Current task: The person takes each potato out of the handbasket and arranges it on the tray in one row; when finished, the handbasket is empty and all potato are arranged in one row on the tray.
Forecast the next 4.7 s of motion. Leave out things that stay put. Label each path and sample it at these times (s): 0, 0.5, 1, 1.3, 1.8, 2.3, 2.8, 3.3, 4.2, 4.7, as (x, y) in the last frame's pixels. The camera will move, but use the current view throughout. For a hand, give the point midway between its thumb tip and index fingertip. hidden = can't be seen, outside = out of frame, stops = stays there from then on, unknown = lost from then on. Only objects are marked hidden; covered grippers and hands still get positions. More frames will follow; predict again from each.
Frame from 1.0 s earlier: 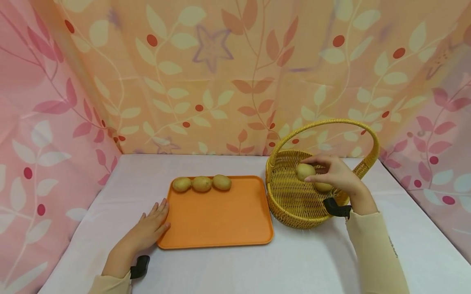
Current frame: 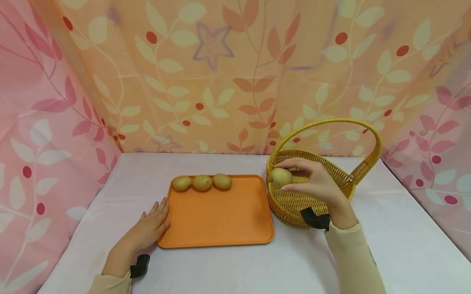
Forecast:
small round potato: (280, 177) (263, 181) (241, 175) (237, 170) (242, 174) (242, 178) stops
right hand: (279, 180) (261, 184) (238, 176) (234, 169) (239, 171) (239, 176) (239, 177) (240, 175) (235, 169) (250, 170)

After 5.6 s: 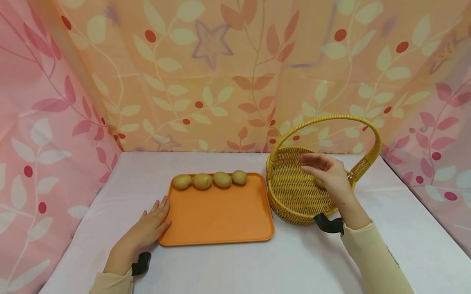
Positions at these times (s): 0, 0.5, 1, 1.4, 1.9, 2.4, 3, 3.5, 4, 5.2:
yellow-brown potato: (322, 180) (322, 180) (322, 180) (322, 180) (320, 184) (316, 183) (308, 181) (285, 186) (251, 184) (247, 178)
right hand: (302, 162) (318, 163) (327, 169) (323, 172) (317, 184) (312, 185) (303, 181) (281, 186) (247, 182) (246, 176)

